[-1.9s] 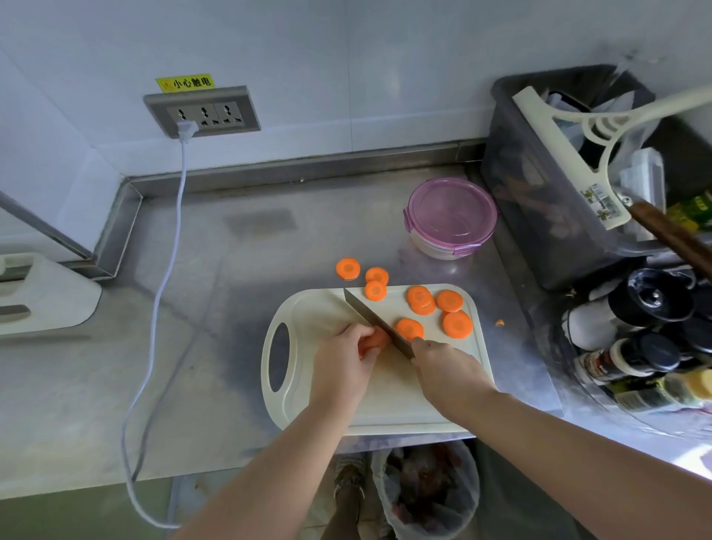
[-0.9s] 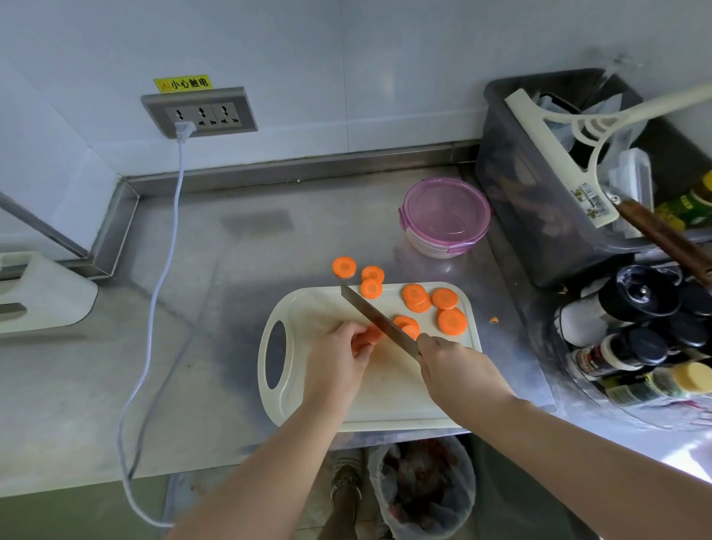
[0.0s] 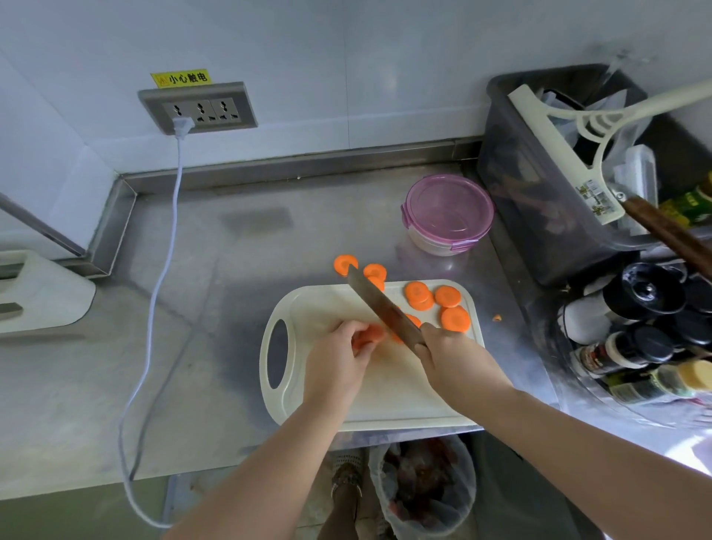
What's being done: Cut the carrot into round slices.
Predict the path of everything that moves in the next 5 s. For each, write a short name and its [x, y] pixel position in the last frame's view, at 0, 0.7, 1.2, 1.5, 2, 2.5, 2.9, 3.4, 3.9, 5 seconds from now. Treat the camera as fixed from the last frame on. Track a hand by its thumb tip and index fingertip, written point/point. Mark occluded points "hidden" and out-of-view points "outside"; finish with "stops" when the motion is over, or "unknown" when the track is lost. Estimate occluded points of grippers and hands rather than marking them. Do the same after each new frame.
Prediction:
kitchen knife: [392, 315] [386, 324] [377, 324] [389, 315] [385, 324] [378, 325] [394, 315] [383, 326] stops
right hand: [419, 338]/[426, 345] [427, 355]/[420, 347] [418, 356]/[411, 349] [417, 341]/[422, 347] [427, 353]/[420, 348] [425, 359]/[413, 347] [413, 341]/[421, 350] [424, 355]/[419, 351] stops

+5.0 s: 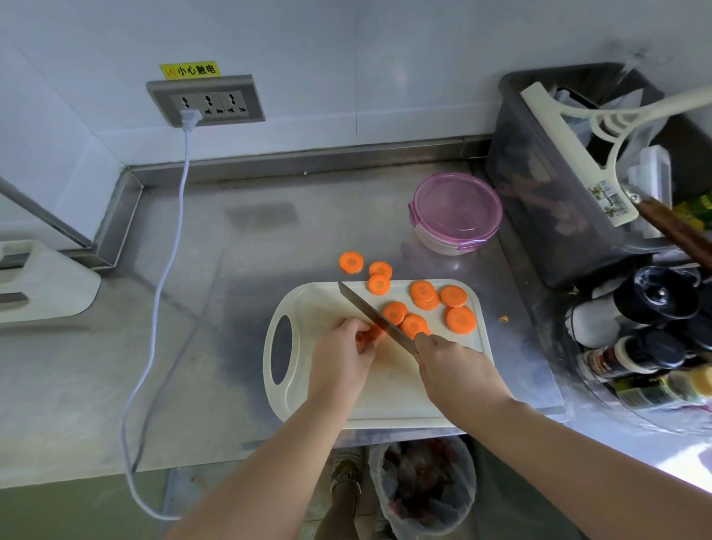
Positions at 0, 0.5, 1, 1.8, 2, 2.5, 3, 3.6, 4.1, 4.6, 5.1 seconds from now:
right hand: [430, 356]/[420, 346] [427, 360]/[413, 350] [425, 345]/[424, 347] [430, 356]/[421, 347] [431, 362]/[419, 348] [416, 342]/[426, 352] [427, 355]/[420, 349] [418, 354]/[415, 353] [422, 354]/[420, 350] [427, 361]/[418, 353] [414, 352]/[412, 349]

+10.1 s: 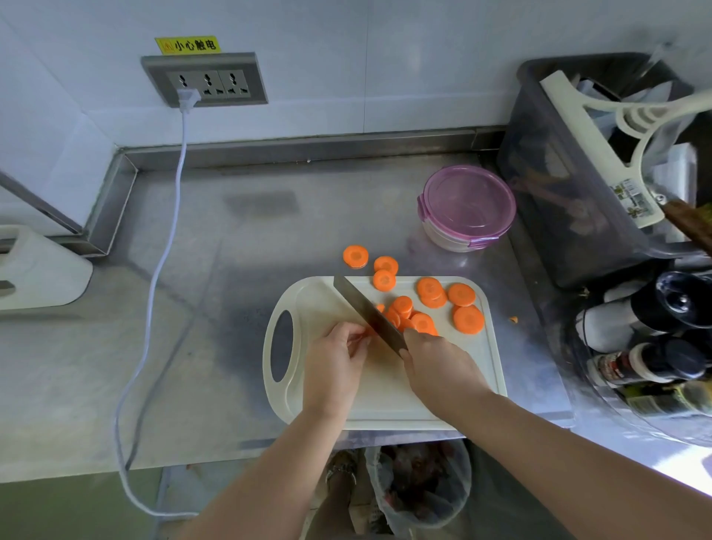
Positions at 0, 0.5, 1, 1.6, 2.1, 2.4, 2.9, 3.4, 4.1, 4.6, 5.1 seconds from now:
kitchen knife: [375, 318] [374, 321] [369, 320] [366, 320] [375, 313] [368, 318] [365, 321] [362, 319] [356, 318] [381, 313] [404, 327]
left hand: [366, 333]/[366, 331] [369, 331]/[366, 331] [362, 333]/[365, 331] [362, 334]/[366, 330] [364, 335]/[366, 334] [363, 335]/[366, 332] [363, 334]/[366, 333] [360, 333]/[365, 334] [356, 336]/[363, 336] [368, 331]/[369, 319] [291, 272]/[297, 264]
right hand: [409, 350]/[406, 341] [406, 353]/[404, 344] [406, 357]/[401, 345] [405, 352]/[397, 343] [407, 347]/[404, 337] [400, 352]/[398, 343] [401, 356]/[398, 345] [403, 358]/[394, 342] [401, 354]/[389, 342] [398, 339]/[406, 347] [458, 352]/[440, 333]

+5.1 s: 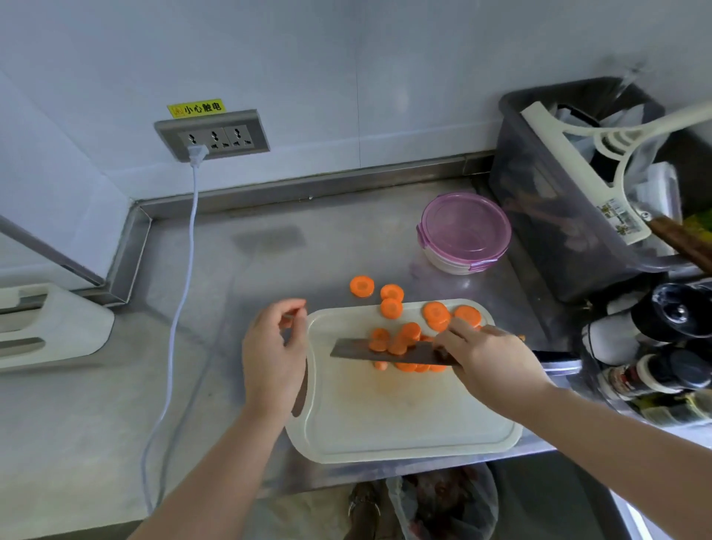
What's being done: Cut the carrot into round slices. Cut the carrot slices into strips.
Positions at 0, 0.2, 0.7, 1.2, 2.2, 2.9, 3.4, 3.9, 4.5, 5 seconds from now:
kitchen knife: [414, 353] [419, 353] [422, 356] [443, 340] [447, 344] [474, 322] [464, 327] [543, 313] [522, 323] [517, 315]
round carrot slice: [362, 286] [362, 286] [362, 286] [390, 295] hidden hidden hidden hidden hidden hidden
round carrot slice: [467, 315] [467, 315] [467, 315] [467, 315] [467, 315] [467, 315] [467, 315] [467, 315] [467, 315] [476, 333]
pile of carrot slices: [407, 340] [407, 340] [407, 340] [407, 340] [407, 340] [441, 349] [402, 339] [391, 342] stops
left hand: [302, 309]/[308, 301] [389, 349]/[394, 337] [372, 338]/[377, 335] [395, 303]/[396, 277] [387, 322]/[390, 325] [430, 341]/[433, 327] [441, 357]/[443, 344] [489, 358]/[491, 350] [451, 345]/[462, 317] [485, 347]/[493, 311]
right hand: [469, 375]/[449, 357] [472, 376]/[449, 356] [470, 355]/[461, 352] [505, 350]/[490, 343] [508, 356]/[497, 346] [527, 350]/[517, 336] [504, 347]/[492, 334] [583, 357]/[578, 347] [565, 354]/[560, 347] [562, 346]/[557, 339]

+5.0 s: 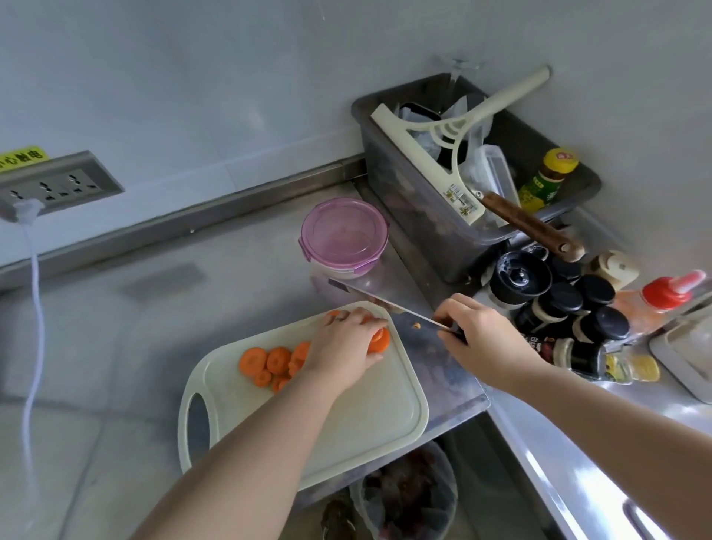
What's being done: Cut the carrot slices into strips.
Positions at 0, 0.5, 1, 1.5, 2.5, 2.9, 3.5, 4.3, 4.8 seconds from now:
kitchen knife: [398, 308] [400, 306] [404, 347] [405, 344] [400, 340] [395, 352] [366, 339] [364, 343] [361, 343]
thick layered carrot slice: [333, 317] [333, 317] [333, 317] [333, 317] [308, 364] [293, 364] stops
round carrot slice: [376, 332] [380, 340] [366, 386] [371, 378] [371, 378] [371, 371] [354, 353] stops
large round carrot slice: [379, 341] [382, 346] [368, 393] [372, 385] [372, 385] [372, 377] [356, 359] stops
pile of carrot slices: [278, 365] [278, 365] [278, 365] [284, 369] [255, 381] [261, 388] stops
left hand: [384, 344]/[386, 307] [382, 346]/[380, 322] [367, 395]/[365, 360] [331, 388]/[321, 365] [312, 377]/[317, 356] [378, 378]/[366, 352] [352, 353]/[347, 343] stops
right hand: [441, 328]/[435, 323] [443, 327]/[440, 325] [441, 375]/[441, 375] [439, 373]/[438, 371] [436, 370]/[435, 369] [426, 379]/[427, 380] [394, 368]/[386, 359] [400, 384]/[387, 367] [405, 389]/[388, 369]

